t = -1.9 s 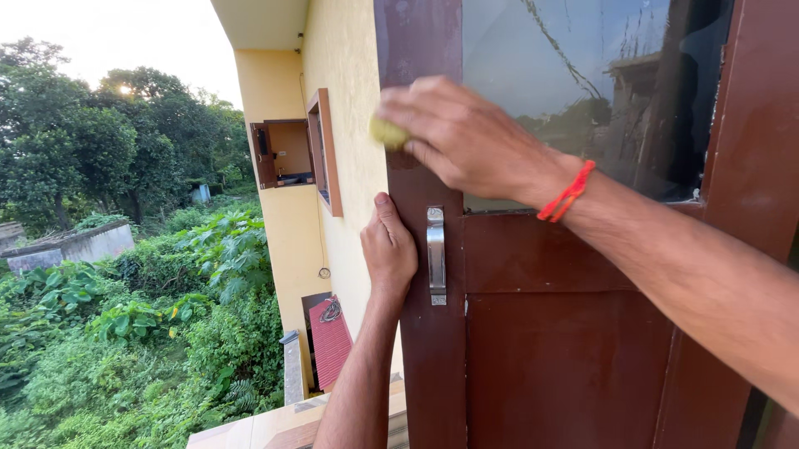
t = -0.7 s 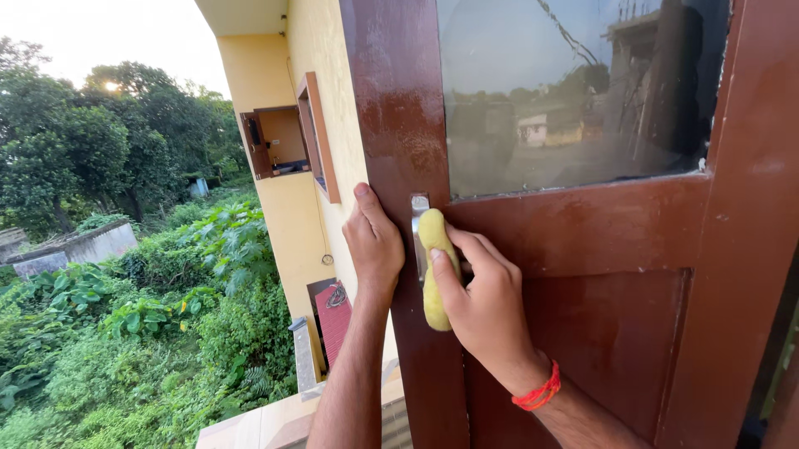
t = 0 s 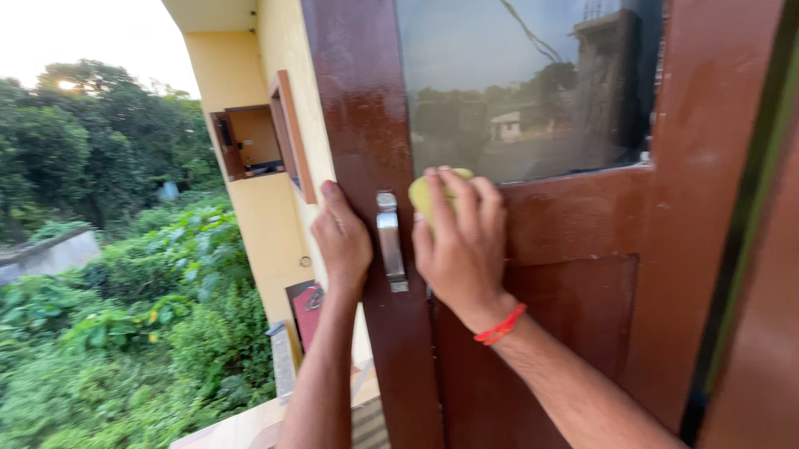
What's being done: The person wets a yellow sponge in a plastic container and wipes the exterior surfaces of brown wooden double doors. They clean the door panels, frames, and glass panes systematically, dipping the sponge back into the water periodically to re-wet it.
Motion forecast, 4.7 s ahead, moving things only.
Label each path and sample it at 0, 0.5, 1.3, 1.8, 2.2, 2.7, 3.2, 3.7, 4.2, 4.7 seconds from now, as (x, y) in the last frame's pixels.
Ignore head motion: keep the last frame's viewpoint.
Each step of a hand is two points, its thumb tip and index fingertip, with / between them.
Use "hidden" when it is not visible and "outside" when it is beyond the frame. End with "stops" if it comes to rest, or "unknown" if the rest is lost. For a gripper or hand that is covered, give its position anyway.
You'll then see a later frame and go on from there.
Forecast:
yellow sponge: (437, 195) (512, 171) (691, 107) (702, 96) (635, 280) (624, 285) (547, 292) (426, 300) (436, 379) (449, 314)
brown wooden door with glass pane: (524, 222) (497, 221) (507, 218) stops
left hand: (328, 183)/(358, 201) (323, 180)/(346, 197) (588, 150)/(558, 83) (619, 161)/(584, 94) (619, 161)/(585, 93) (525, 206)/(497, 150) (448, 208)/(422, 160) (416, 221)/(405, 182) (413, 235)/(397, 194) (417, 253)/(397, 211)
right hand: (421, 220)/(431, 173) (517, 194)/(501, 160) (642, 148)/(690, 86) (666, 124)/(709, 60) (620, 293)/(630, 259) (611, 283)/(637, 259) (528, 289)/(558, 267) (416, 315)/(419, 287) (432, 406)/(427, 373) (443, 337)/(441, 303)

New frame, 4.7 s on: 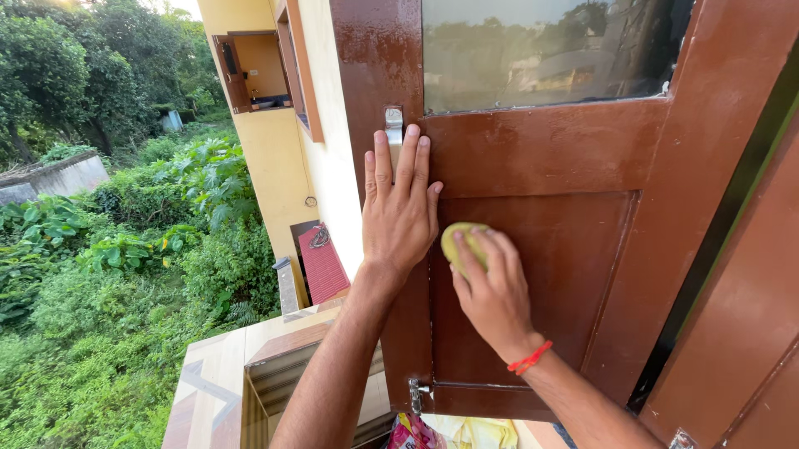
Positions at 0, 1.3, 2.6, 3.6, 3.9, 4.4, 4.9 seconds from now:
yellow sponge: (463, 246) (595, 221) (564, 264) (453, 286) (442, 304) (395, 242) (378, 218)
left hand: (436, 183)/(420, 139) (424, 184)/(411, 145) (432, 260)/(413, 227) (424, 264)/(413, 233) (416, 267)/(412, 237) (379, 262)/(376, 247) (376, 270)/(384, 257)
right hand: (455, 268)/(457, 234) (582, 227)/(595, 201) (549, 279)/(568, 248) (456, 316)/(448, 286) (446, 326)/(437, 302) (397, 270)/(388, 241) (382, 246)/(369, 214)

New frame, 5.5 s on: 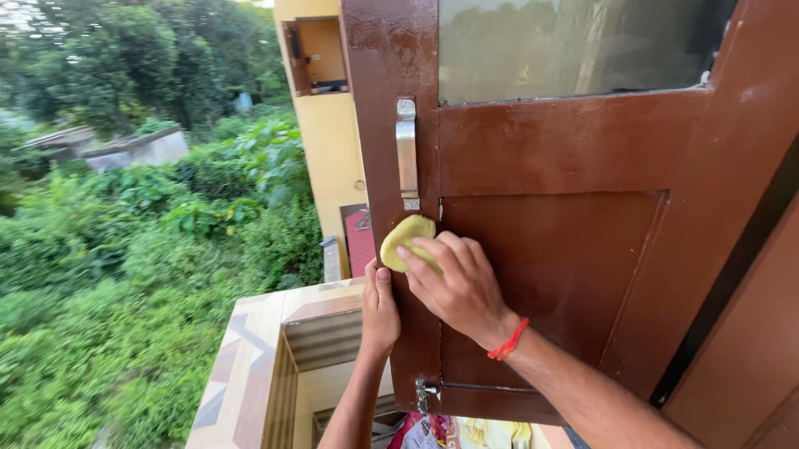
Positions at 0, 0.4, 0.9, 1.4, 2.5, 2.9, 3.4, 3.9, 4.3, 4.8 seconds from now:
yellow sponge: (407, 243) (397, 253) (386, 257) (408, 295) (403, 395) (410, 366) (410, 416) (430, 386) (467, 317) (450, 388)
brown wooden door with glass pane: (559, 146) (558, 146) (543, 153) (550, 165) (551, 168) (557, 165) (559, 164) (554, 162) stops
left hand: (380, 268)/(390, 253) (375, 279)/(383, 262) (371, 295)/(377, 277) (365, 312)/(370, 292) (369, 327)/(377, 310) stops
right hand: (410, 270)/(399, 245) (401, 284)/(384, 253) (390, 287)/(371, 247) (414, 320)/(399, 292) (407, 415)/(394, 394) (415, 394)/(406, 372) (422, 437)/(408, 420) (433, 405)/(424, 387) (454, 327)/(472, 295) (443, 390)/(442, 360)

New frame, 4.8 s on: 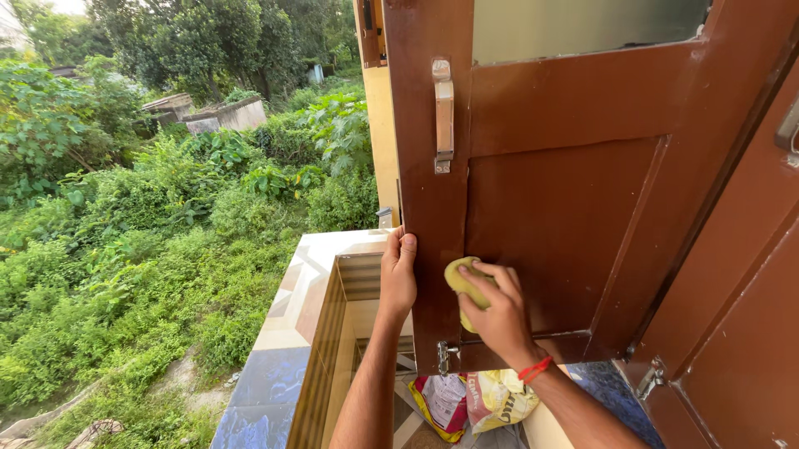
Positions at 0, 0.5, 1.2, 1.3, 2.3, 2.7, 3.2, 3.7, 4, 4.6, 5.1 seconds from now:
yellow sponge: (467, 287) (462, 241) (506, 216) (523, 210) (498, 202) (707, 149) (728, 148) (752, 127) (726, 175) (674, 271) (647, 324)
brown wooden door with glass pane: (574, 102) (572, 103) (574, 99) (575, 100) (578, 106) (610, 92) stops
left hand: (408, 234)/(418, 226) (407, 235)/(416, 227) (406, 234)/(414, 225) (404, 234)/(414, 224) (407, 225)/(412, 219) (405, 212)/(393, 201) (768, 70)/outside (753, 76)/outside (755, 74)/outside (754, 78)/(763, 9) (752, 106)/(760, 30)
right hand: (462, 290)/(462, 263) (454, 257)/(459, 229) (501, 237)/(502, 209) (523, 230)/(520, 204) (489, 207)/(500, 181) (688, 151)/(733, 109) (676, 174)/(748, 127) (722, 154)/(770, 112) (703, 200)/(741, 163) (652, 292)/(679, 266) (614, 344)/(650, 318)

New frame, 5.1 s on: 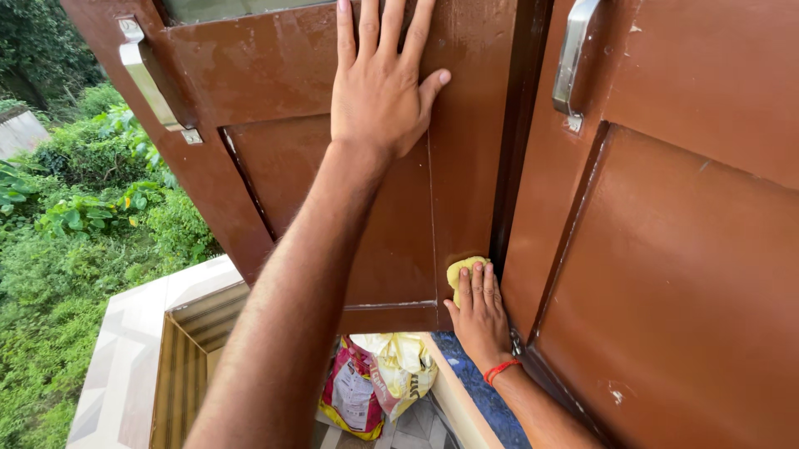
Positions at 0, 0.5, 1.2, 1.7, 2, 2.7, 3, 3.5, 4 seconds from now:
yellow sponge: (466, 274) (471, 311) (421, 329) (388, 318) (331, 323) (408, 322) (416, 325) (327, 329) (392, 332)
brown wooden door with glass pane: (306, 69) (306, 69) (306, 69) (309, 192) (299, 192) (310, 180) (307, 189) stops
left hand: (450, 65)/outside (355, 302)/(332, 258) (286, 309)/(224, 305) (290, 278)/(248, 263) (292, 280)/(247, 265) stops
right hand: (446, 302)/(466, 269) (461, 336)/(476, 298) (412, 348)/(425, 315) (377, 335)/(392, 309) (323, 344)/(337, 314) (412, 342)/(410, 315) (411, 337)/(420, 317) (320, 345)/(335, 325) (391, 343)/(401, 327)

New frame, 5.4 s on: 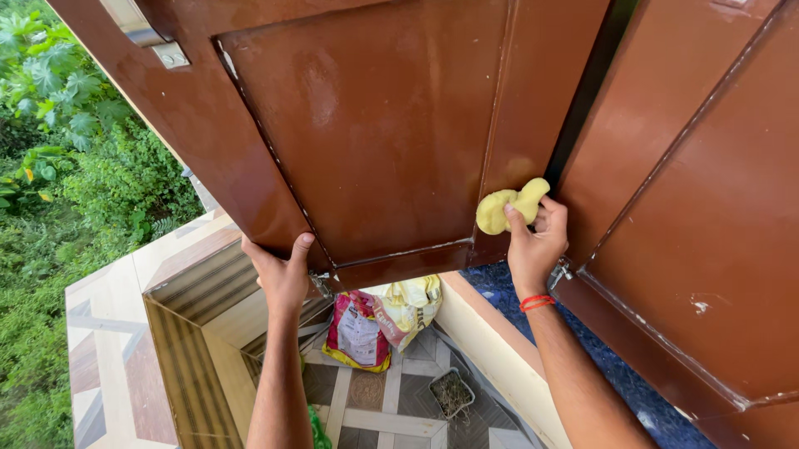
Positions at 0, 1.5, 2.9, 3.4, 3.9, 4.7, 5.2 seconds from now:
yellow sponge: (509, 207) (366, 291) (332, 441) outside outside outside outside
brown wooden door with glass pane: (368, 56) (372, 59) (382, 158) stops
left hand: (309, 236)/(249, 225) (314, 236)/(255, 225) (301, 446)/(321, 420) outside unknown
right hand: (509, 206)/(533, 196) (372, 291)/(370, 290) outside/(328, 419) outside outside outside outside

